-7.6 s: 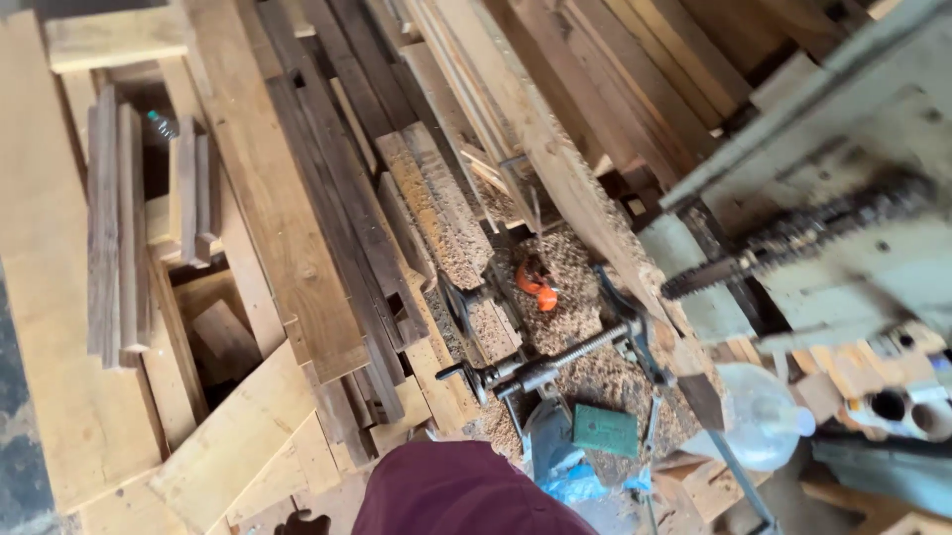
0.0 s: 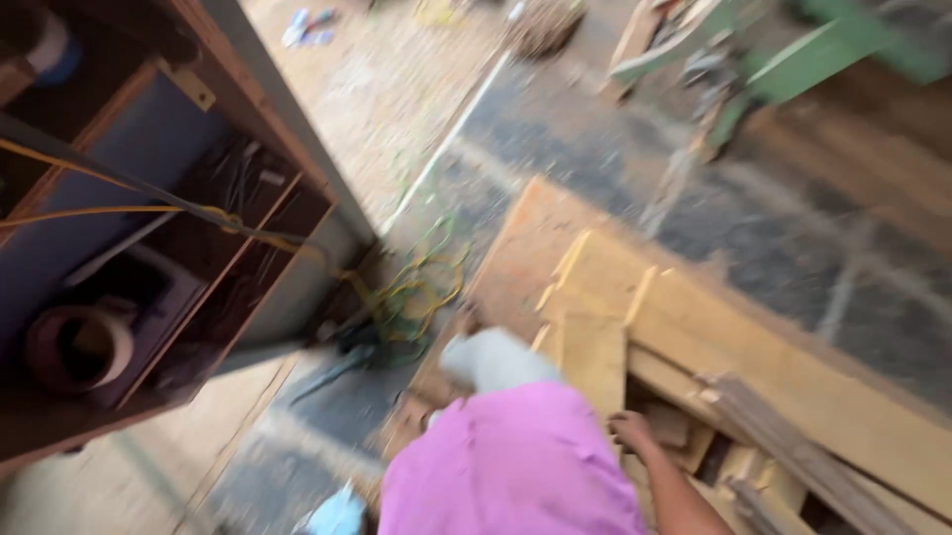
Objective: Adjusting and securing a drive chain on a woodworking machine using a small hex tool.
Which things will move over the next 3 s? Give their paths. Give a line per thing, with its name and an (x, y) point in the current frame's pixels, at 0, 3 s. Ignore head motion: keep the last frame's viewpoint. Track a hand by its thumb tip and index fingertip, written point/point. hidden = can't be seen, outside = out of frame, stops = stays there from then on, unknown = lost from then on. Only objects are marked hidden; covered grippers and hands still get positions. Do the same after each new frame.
left hand: (324, 501)/(325, 486) (463, 295)/(381, 293)
right hand: (606, 423)/(605, 423) (458, 232)/(446, 228)

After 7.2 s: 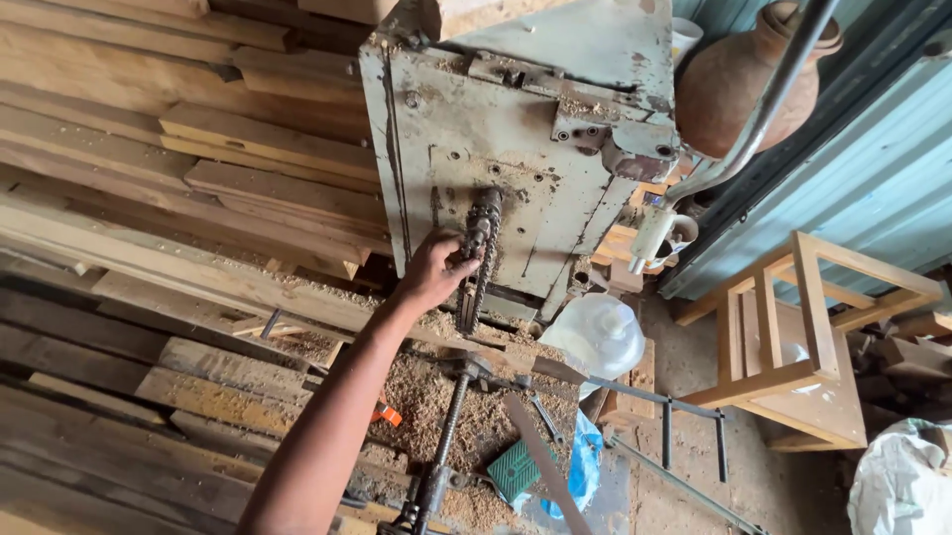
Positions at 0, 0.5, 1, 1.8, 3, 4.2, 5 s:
long flat file with red wrapped handle: hidden hidden (551, 466) (432, 374) (440, 354) stops
green hex key case: (515, 470) (515, 470) (515, 470) (501, 446) (497, 400) (485, 418) (485, 423)
left hand: (476, 264)/(472, 258) (449, 263)/(444, 248) (432, 250)/(413, 224) (487, 486)/(487, 443) (493, 426)/(494, 413) (455, 443)/(448, 438) (461, 449)/(454, 444)

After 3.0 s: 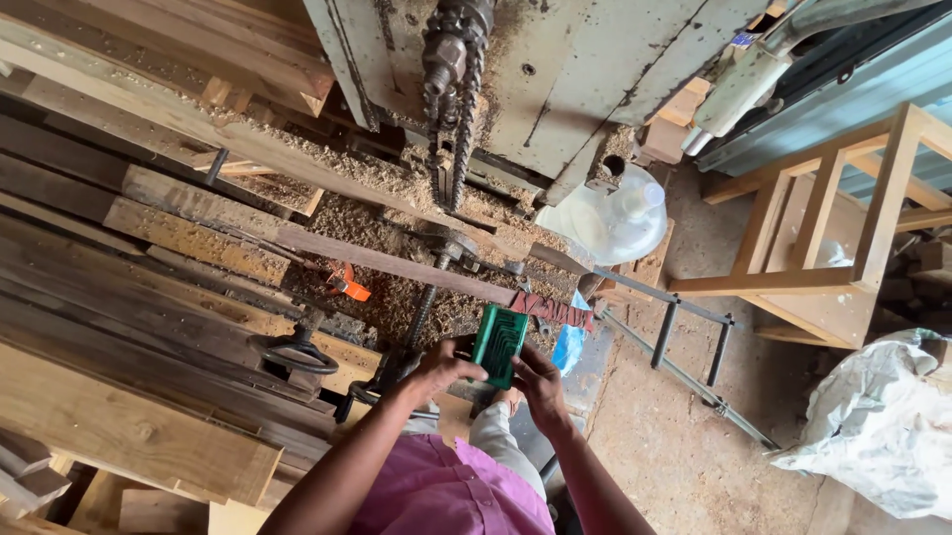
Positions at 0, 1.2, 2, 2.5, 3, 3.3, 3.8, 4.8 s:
green hex key case: (498, 345) (488, 346) (488, 353) (503, 390) stops
small dark hex key: hidden hidden hidden (482, 312) (475, 267) (479, 255) (481, 256) (494, 262)
left hand: (488, 377)/(494, 354) (456, 359)/(450, 350) (461, 368)/(455, 361) (470, 289)/(479, 272) (467, 255)/(469, 238) (472, 251)/(466, 241) (473, 249)/(470, 234) (479, 236)/(475, 226)
right hand: (515, 359)/(510, 343) (479, 372)/(516, 336) (509, 339)/(514, 338) (491, 283)/(489, 273) (476, 285)/(477, 265) (487, 273)/(493, 251) (490, 274)/(493, 255) (513, 274)/(512, 256)

